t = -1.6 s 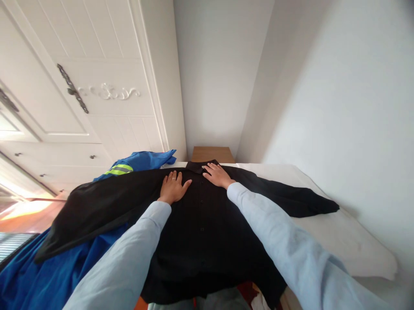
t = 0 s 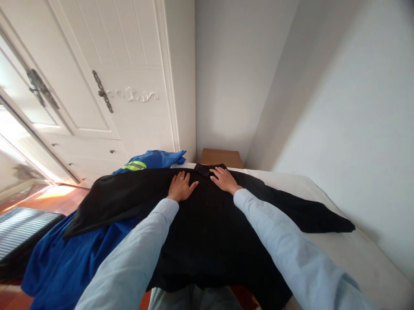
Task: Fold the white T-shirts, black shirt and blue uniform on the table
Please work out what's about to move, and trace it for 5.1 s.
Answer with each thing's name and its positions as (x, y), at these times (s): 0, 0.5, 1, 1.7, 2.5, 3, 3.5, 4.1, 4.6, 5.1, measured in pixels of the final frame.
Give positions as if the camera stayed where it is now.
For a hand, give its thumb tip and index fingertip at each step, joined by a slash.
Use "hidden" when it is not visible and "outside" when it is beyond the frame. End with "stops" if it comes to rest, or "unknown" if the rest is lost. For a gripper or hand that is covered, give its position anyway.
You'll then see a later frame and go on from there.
right hand: (210, 177)/(210, 170) (224, 184)/(222, 171) unknown

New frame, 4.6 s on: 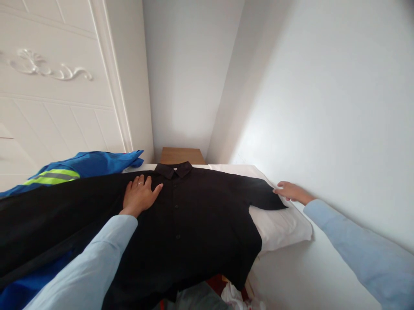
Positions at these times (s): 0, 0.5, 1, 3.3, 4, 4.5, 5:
black long-sleeved shirt: (178, 226) (177, 228) (177, 227) (176, 235) (175, 225) (176, 219) (174, 221)
left hand: (160, 185)/(148, 177) (160, 185)/(148, 178) (160, 185)/(148, 177) (199, 225)/(192, 203) (201, 187)/(194, 187) (198, 186)/(198, 188) (198, 186)/(199, 189)
right hand: (271, 192)/(274, 190) (261, 178)/(262, 177) (257, 177)/(254, 172) (262, 185)/(265, 184) (263, 186)/(263, 186) (264, 186)/(263, 186) (265, 183)/(262, 183)

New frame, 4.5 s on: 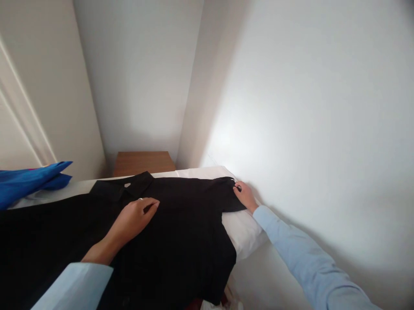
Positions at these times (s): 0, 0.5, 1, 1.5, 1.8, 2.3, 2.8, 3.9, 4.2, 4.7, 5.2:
black long-sleeved shirt: (131, 254) (128, 259) (127, 261) (126, 264) (131, 265) (121, 281) (129, 273) (128, 276) (132, 277) stops
left hand: (160, 204)/(162, 205) (160, 204)/(162, 205) (160, 203)/(161, 205) (159, 205)/(161, 206) (157, 206)/(161, 208) (157, 207)/(162, 207) (158, 208)/(162, 209) (164, 235)/(167, 206) (158, 235)/(168, 208) (159, 232)/(166, 207) (162, 225)/(166, 207)
right hand: (235, 187)/(235, 187) (236, 184)/(233, 185) (240, 184)/(237, 182) (238, 187)/(237, 182) (240, 184)/(239, 178) (200, 198)/(196, 180) (212, 266)/(202, 246) (199, 236)/(192, 218) (219, 247)/(209, 228) (206, 225)/(197, 221) (170, 197)/(167, 198)

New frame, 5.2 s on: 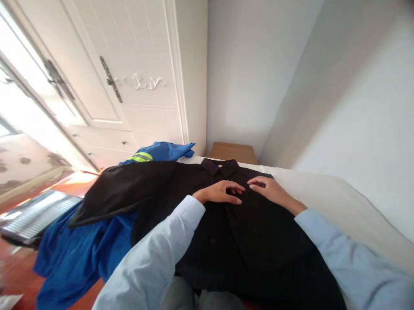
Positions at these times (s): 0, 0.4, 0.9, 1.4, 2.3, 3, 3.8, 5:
black long-sleeved shirt: (217, 227) (217, 227) (219, 228) (220, 230) (224, 238) (215, 241) (199, 260) (203, 247)
left hand: (242, 205)/(247, 193) (234, 191)/(238, 186) (110, 176)/(110, 169) (101, 178)/(99, 185) (180, 219)/(185, 204) (139, 222)/(145, 215) (150, 241)/(149, 256) (158, 237)/(165, 239)
right hand: (251, 186)/(248, 185) (252, 185)/(250, 185) (252, 186)/(250, 185) (252, 186)/(250, 185) (252, 187)/(250, 185) (252, 187)/(250, 185) (227, 183)/(226, 182) (189, 180)/(194, 177)

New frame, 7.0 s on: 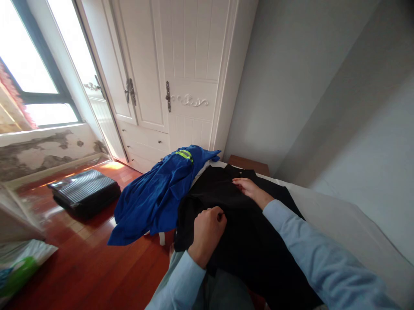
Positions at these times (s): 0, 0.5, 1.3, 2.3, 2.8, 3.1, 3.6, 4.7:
black long-sleeved shirt: (237, 230) (236, 231) (230, 228) (228, 224) (231, 221) (240, 222) stops
left hand: (221, 217)/(224, 219) (217, 229)/(218, 221) (219, 240)/(221, 242) (183, 196)/(185, 193) (224, 203)/(224, 190) (232, 201)/(228, 186) (231, 200)/(228, 184) (217, 198)/(212, 183)
right hand: (231, 183)/(233, 180) (221, 181)/(223, 178) (218, 177)/(219, 175) (206, 166)/(208, 167) (227, 167)/(227, 164) (270, 179)/(271, 177) (280, 182)/(280, 182) (228, 188)/(224, 181)

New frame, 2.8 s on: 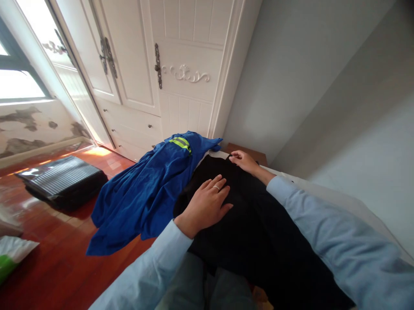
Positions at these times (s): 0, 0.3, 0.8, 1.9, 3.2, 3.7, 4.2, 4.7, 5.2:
black long-sleeved shirt: (236, 222) (245, 221) (245, 221) (245, 221) (234, 222) (241, 218) stops
left hand: (232, 205)/(231, 189) (239, 200)/(233, 182) (237, 199)/(232, 179) (221, 197)/(214, 178) (221, 213)/(212, 194) (228, 230)/(231, 218) outside outside outside
right hand: (230, 158)/(230, 155) (277, 173)/(278, 170) (288, 176)/(287, 176) (234, 185)/(228, 176) (216, 157)/(215, 154) (286, 256)/(274, 236) outside outside outside

